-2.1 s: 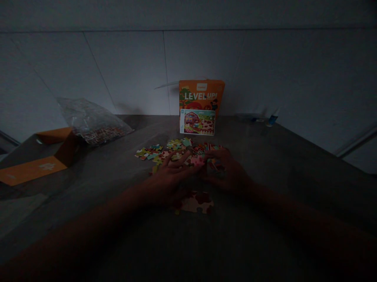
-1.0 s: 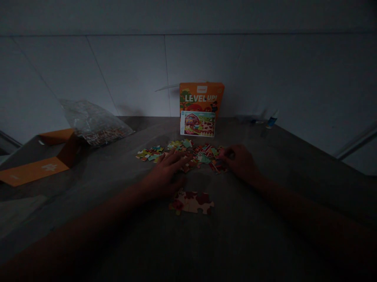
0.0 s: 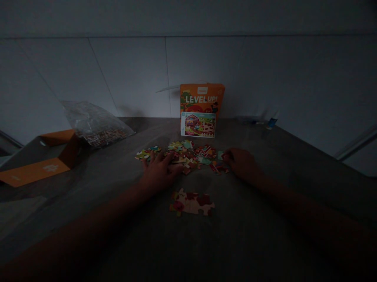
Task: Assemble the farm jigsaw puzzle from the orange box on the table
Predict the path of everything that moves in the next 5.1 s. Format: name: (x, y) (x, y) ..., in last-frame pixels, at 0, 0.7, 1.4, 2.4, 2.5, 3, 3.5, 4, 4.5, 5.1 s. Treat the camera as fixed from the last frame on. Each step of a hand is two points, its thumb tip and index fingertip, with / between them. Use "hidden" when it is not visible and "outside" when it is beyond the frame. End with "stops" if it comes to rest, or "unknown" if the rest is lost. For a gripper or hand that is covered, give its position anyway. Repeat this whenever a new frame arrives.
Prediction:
red striped puzzle piece: (211, 168) (202, 170) (219, 165) hidden hidden hidden hidden hidden hidden hidden
left hand: (181, 167)/(175, 154) (192, 190)/(202, 167) (184, 172)/(181, 153) (175, 164)/(175, 152) (176, 165)/(175, 152) (182, 176)/(190, 153) (173, 166)/(173, 149) (183, 180)/(194, 157) (184, 175)/(188, 168) (182, 168)/(183, 154)

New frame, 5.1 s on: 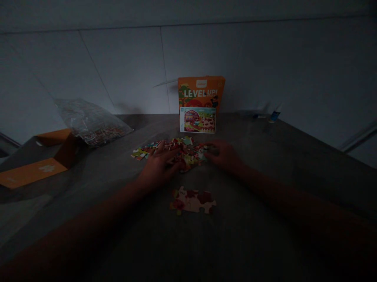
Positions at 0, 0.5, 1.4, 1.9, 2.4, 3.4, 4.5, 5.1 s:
pale teal puzzle piece: hidden hidden (211, 148) (190, 156) (167, 150) (170, 145) (174, 152) (174, 151)
left hand: (182, 165)/(182, 151) (187, 183)/(196, 168) (180, 170)/(183, 160) (182, 169)/(186, 151) (175, 165)/(171, 149) (168, 151)/(169, 147) (172, 160)/(172, 153) (171, 160)/(171, 153)
right hand: (203, 154)/(202, 146) (200, 159)/(202, 148) (210, 153)/(208, 141) (203, 149)/(199, 147) (201, 156)/(201, 148) (194, 164)/(195, 158) (182, 147)/(179, 143) (185, 148)/(186, 147)

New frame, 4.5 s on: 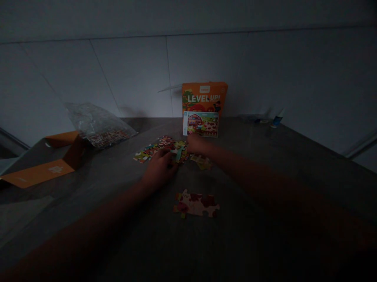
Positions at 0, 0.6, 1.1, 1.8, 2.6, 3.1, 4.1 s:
yellow-green puzzle piece: hidden hidden hidden (200, 158) (208, 153) (209, 151) (204, 175)
left hand: (176, 164)/(175, 157) (175, 163)/(174, 156) (174, 163)/(174, 156) (178, 166)/(178, 157) (184, 171)/(189, 161) (186, 171)/(189, 156) (195, 202)/(198, 186)
right hand: (185, 150)/(182, 147) (188, 152)/(189, 150) (192, 154)/(194, 150) (207, 151)/(205, 149) (207, 158)/(206, 147) (212, 152)/(212, 147) (206, 163)/(207, 166)

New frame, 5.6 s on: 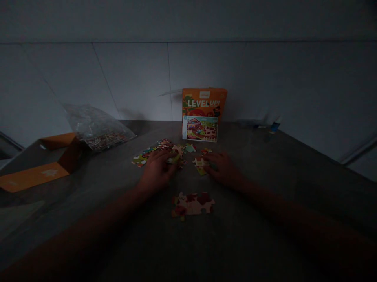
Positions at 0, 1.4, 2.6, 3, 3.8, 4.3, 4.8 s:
pink and brown puzzle piece: hidden hidden hidden hidden (191, 171) (199, 165) (207, 172)
left hand: (175, 163)/(177, 155) (173, 167)/(174, 151) (160, 157)/(156, 146) (163, 162)/(159, 158) (184, 169)/(187, 161) (184, 173)/(187, 174) (163, 156)/(167, 155)
right hand: (206, 166)/(202, 158) (214, 159)/(212, 156) (215, 157)/(214, 153) (215, 157)/(216, 156) (199, 174)/(197, 179) (205, 162)/(204, 168) (207, 164)/(202, 164)

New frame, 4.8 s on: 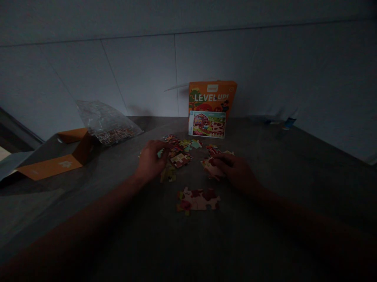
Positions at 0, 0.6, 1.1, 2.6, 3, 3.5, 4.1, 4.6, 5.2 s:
joined cow puzzle section: (199, 200) (199, 200) (199, 200) (203, 206) (203, 208) (203, 210) (203, 210) (204, 212) (205, 213)
green puzzle piece with dark markings: (168, 173) (168, 173) (170, 168) (208, 174) (208, 187) (206, 189) stops
pink and brown puzzle piece: (214, 168) (215, 159) stops
left hand: (168, 151)/(173, 150) (164, 153)/(158, 156) (175, 178)/(164, 168) (194, 211)/(200, 197) (189, 209)/(196, 197) (191, 210)/(194, 201) (192, 211)/(201, 203) (193, 214)/(202, 210) (196, 220)/(200, 221)
right hand: (213, 160)/(209, 160) (220, 156)/(218, 151) (222, 157)/(222, 149) (210, 167)/(204, 165) (206, 177)/(200, 177) (205, 184)/(198, 181) (204, 183)/(200, 181) (207, 184)/(211, 184) (209, 191)/(214, 182)

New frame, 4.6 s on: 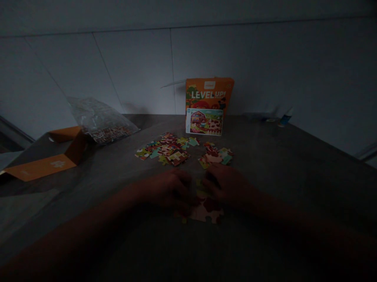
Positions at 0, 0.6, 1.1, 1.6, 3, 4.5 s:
left hand: (190, 212)/(199, 208) (193, 217)/(197, 219) (192, 221)/(195, 221) (192, 209)/(194, 211) (177, 203)/(178, 194) (178, 206)/(173, 200)
right hand: (204, 181)/(208, 182) (206, 189)/(211, 179) (207, 193)/(211, 183) (205, 181)/(207, 176) (208, 195)/(211, 184) (203, 191)/(207, 183)

